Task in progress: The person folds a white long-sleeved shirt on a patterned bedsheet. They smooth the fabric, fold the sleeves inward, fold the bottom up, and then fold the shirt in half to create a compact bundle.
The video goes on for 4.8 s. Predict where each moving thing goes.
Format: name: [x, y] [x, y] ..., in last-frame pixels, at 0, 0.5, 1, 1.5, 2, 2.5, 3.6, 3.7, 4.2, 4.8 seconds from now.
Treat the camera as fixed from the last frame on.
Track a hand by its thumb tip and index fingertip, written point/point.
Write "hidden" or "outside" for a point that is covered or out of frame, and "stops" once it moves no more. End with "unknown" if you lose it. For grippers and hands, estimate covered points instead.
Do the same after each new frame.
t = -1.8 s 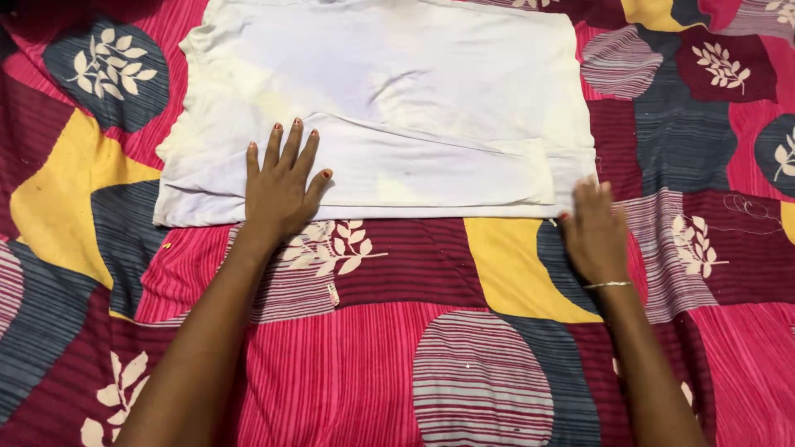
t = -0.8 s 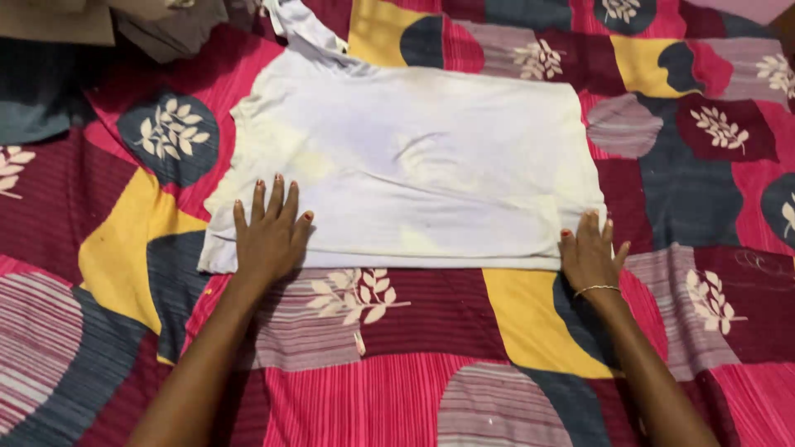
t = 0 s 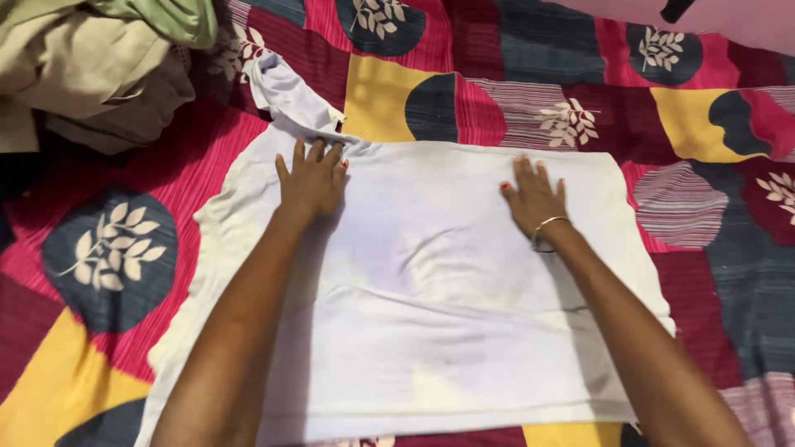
white long-sleeved shirt: [410, 283] [410, 283] [402, 263] [419, 261] [412, 311] [414, 321] [407, 316] stops
left hand: [343, 167]/[337, 145] [336, 125]/[297, 88] [317, 108]/[317, 106] [316, 123]/[295, 118] [293, 221]/[289, 212] [278, 238]/[276, 218] [432, 263]/[419, 217] stops
right hand: [503, 185]/[519, 158] [528, 172]/[542, 148] [560, 168]/[562, 145] [591, 181]/[598, 169] [625, 240]/[626, 233] [641, 246]/[641, 249] [540, 239]/[554, 207] [566, 240]/[579, 208] [597, 237]/[617, 214] [581, 224]/[595, 207]

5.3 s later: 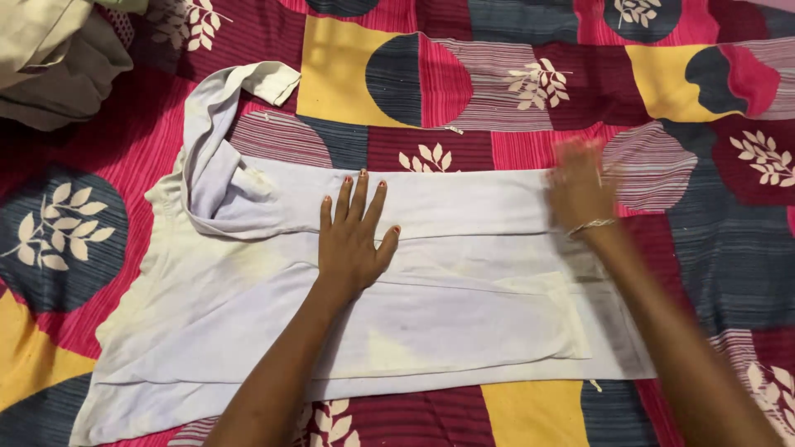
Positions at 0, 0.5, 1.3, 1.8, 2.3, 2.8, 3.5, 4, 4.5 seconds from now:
left hand: [394, 229]/[381, 181] [393, 228]/[380, 180] [515, 205]/[503, 169] [419, 197]/[391, 164] [299, 180]/[267, 149] [413, 197]/[399, 161] [280, 175]/[261, 143] [165, 163]/[169, 151] [167, 181]/[159, 170]
right hand: [549, 181]/[558, 151] [552, 192]/[563, 161] [554, 190]/[566, 158] [557, 188]/[570, 157] [558, 186]/[573, 156] [549, 187]/[571, 157] [556, 187]/[577, 156] [405, 154]/[402, 138] [212, 121]/[223, 100]

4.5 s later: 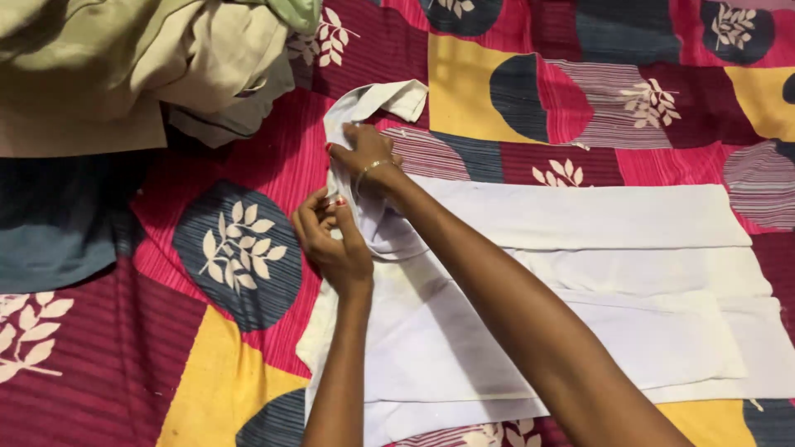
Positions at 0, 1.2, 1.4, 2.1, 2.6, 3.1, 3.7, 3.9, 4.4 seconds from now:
left hand: [341, 203]/[328, 193] [310, 175]/[294, 156] [306, 180]/[298, 158] [316, 171]/[297, 160] [317, 166]/[301, 160] [310, 167]/[296, 156] [421, 208]/[414, 180] [395, 213]/[369, 178] [377, 218]/[343, 182]
right hand: [332, 144]/[341, 124] [534, 388]/[517, 373] [532, 446]/[483, 398] [511, 353]/[505, 333] [490, 242]/[477, 218] [506, 248]/[489, 222] [522, 199]/[541, 157] [519, 201]/[547, 163] [509, 204]/[517, 169]

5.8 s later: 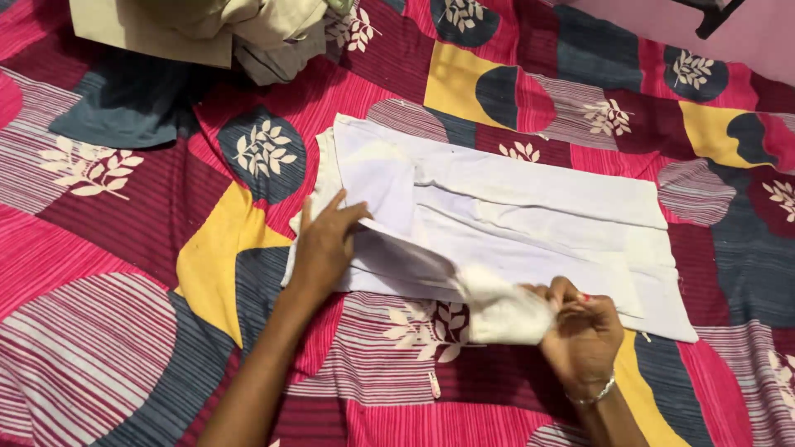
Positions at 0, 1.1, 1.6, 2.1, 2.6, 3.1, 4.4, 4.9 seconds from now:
white long-sleeved shirt: [484, 230] [481, 236] [482, 235] [482, 234] [482, 233] [488, 227] [470, 241] [468, 240]
left hand: [349, 231]/[364, 214] [345, 228]/[357, 215] [356, 226]/[363, 219] [352, 191]/[340, 195] [353, 151]/[323, 144] [350, 129]/[336, 115] [430, 164]/[419, 140] [428, 167]/[412, 139]
right hand: [581, 294]/[556, 304] [435, 230]/[435, 237] [441, 236]/[446, 230] [374, 258]/[390, 234] [410, 234]/[407, 227] [416, 234]/[411, 238] [478, 202]/[489, 169] [493, 196]/[484, 183]

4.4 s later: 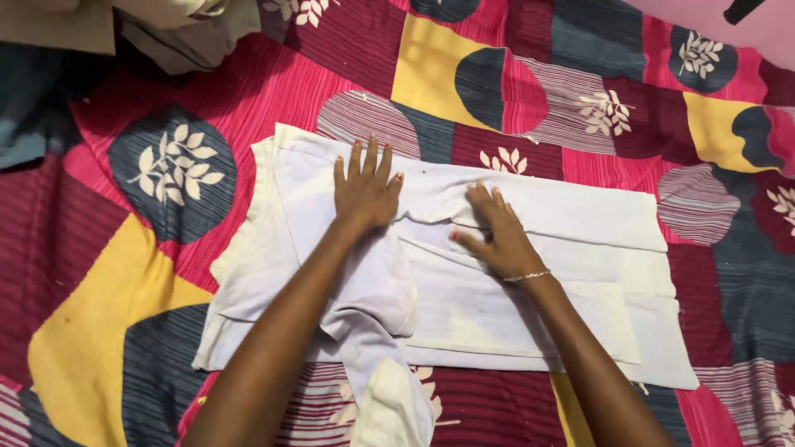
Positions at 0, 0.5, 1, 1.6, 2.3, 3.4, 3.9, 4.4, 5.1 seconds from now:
white long-sleeved shirt: [447, 263] [447, 261] [448, 264] [452, 264] [447, 280] [450, 270] [452, 280] [450, 272] [442, 264]
left hand: [400, 175]/[387, 143] [398, 176]/[380, 140] [354, 163]/[327, 124] [366, 220]/[345, 173] [332, 263]/[331, 271] [312, 257]/[314, 253] [315, 255]/[317, 249] [313, 254]/[315, 248] [351, 172]/[350, 166]
right hand: [456, 231]/[471, 187] [475, 225]/[465, 206] [543, 218]/[561, 191] [423, 248]/[423, 214] [485, 325]/[466, 321] [602, 296]/[606, 278] [529, 343]/[525, 322] [523, 342]/[555, 310] [582, 228]/[586, 242]

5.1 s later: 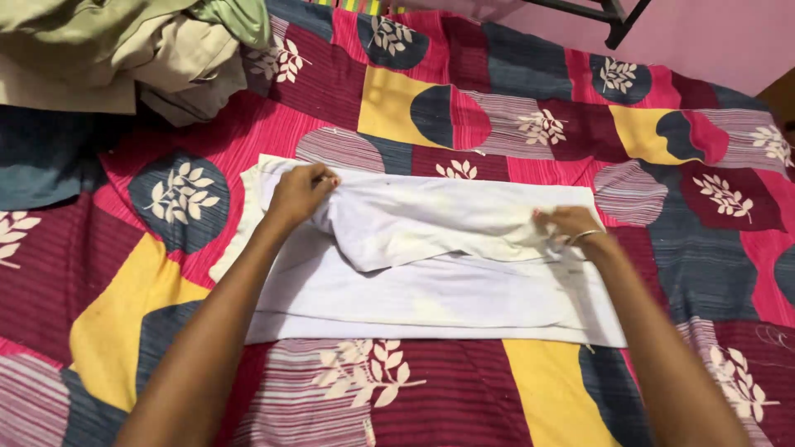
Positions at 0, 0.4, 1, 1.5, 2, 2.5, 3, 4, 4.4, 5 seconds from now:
white long-sleeved shirt: [422, 255] [420, 244] [421, 247] [415, 235] [420, 243] [419, 244] [418, 246] [422, 235] stops
left hand: [336, 182]/[336, 180] [311, 183]/[306, 190] [313, 172]/[308, 174] [311, 173]/[301, 171] [299, 187]/[286, 188] [293, 194]/[283, 186] [285, 197]/[279, 190] [331, 187]/[299, 156] [429, 245]/[412, 200] [429, 251]/[413, 205]
right hand: [537, 213]/[545, 225] [558, 185]/[566, 188] [562, 197]/[572, 196] [499, 203]/[504, 196] [381, 242]/[375, 214] [384, 244]/[378, 221] [391, 255]/[385, 228] [513, 207]/[527, 184] [494, 217]/[498, 193] [551, 203]/[566, 208]

